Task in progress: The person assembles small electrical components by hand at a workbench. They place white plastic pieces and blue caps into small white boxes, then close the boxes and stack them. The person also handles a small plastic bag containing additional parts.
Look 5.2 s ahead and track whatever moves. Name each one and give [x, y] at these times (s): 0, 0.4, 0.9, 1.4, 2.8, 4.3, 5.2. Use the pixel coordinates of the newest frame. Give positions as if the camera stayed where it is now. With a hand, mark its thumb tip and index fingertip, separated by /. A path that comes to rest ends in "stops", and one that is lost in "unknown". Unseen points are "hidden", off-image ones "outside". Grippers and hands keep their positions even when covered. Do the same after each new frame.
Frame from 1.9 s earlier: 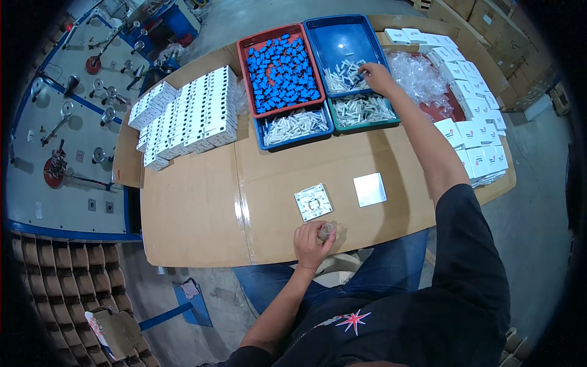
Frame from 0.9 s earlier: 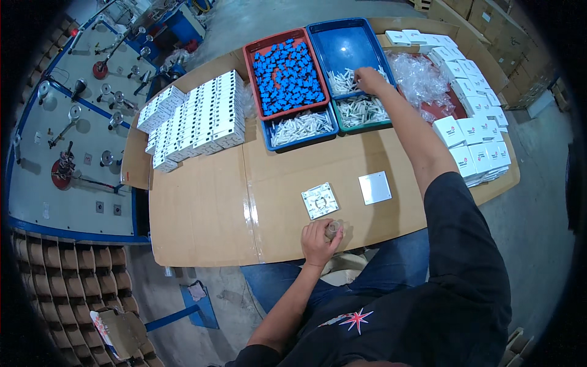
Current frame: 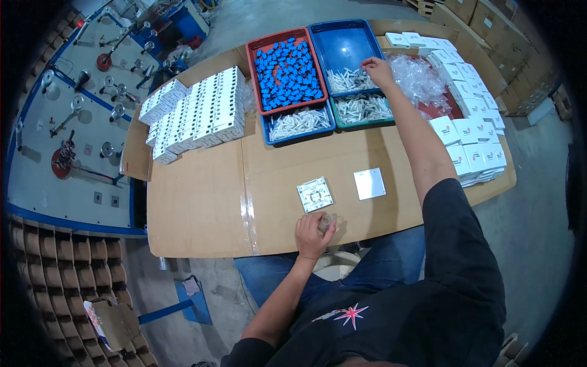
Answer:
small white plastic piece: [363, 66] [362, 101] [330, 210] hidden hidden hidden hidden
small white plastic piece: hidden hidden hidden hidden [366, 101] [326, 209] hidden
right hand: [361, 67]/[362, 65] [364, 100]/[363, 98] [334, 211]/[332, 206] [328, 215]/[328, 213] [363, 102]/[366, 99] [330, 208]/[330, 204] [322, 215]/[324, 212]

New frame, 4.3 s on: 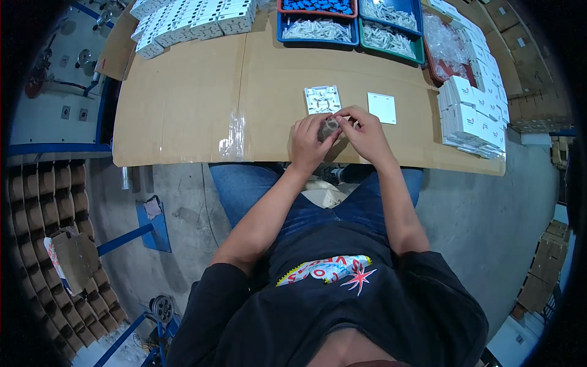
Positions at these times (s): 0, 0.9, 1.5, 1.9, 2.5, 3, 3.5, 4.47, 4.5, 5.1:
small white plastic piece: hidden hidden hidden hidden hidden hidden hidden [350, 46] [348, 52] [338, 119]
right hand: [339, 119]/[338, 116] [328, 125]/[329, 124] [328, 124]/[326, 125] [349, 92]/[342, 95] [345, 38]/[341, 36] [340, 37]/[340, 33] [339, 38]/[340, 32] [351, 46]/[353, 45] [350, 54]/[350, 52] [344, 121]/[342, 116]

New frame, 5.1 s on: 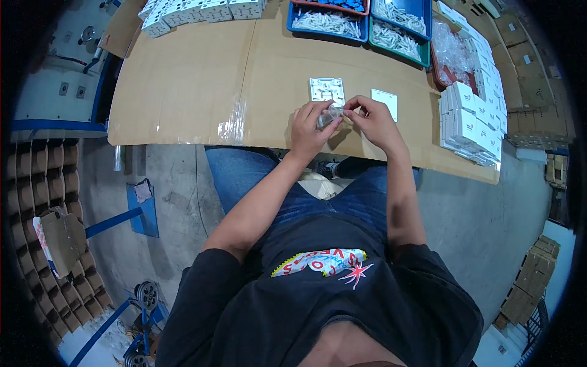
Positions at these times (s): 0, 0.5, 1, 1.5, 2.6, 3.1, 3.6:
small clear plastic bag: [327, 117] [327, 118] [327, 118] [327, 121] [328, 122] [322, 119] [315, 112]
left hand: [340, 121]/[332, 103] [338, 122]/[333, 104] [337, 121]/[332, 107] [336, 125]/[331, 110] [338, 125]/[336, 107] [332, 117]/[329, 111] [302, 95]/[323, 97]
right hand: [347, 114]/[345, 109] [339, 113]/[337, 109] [336, 107]/[335, 109] [328, 108]/[329, 114] [334, 114]/[333, 116] [388, 52]/[387, 47] [391, 39]/[390, 36]

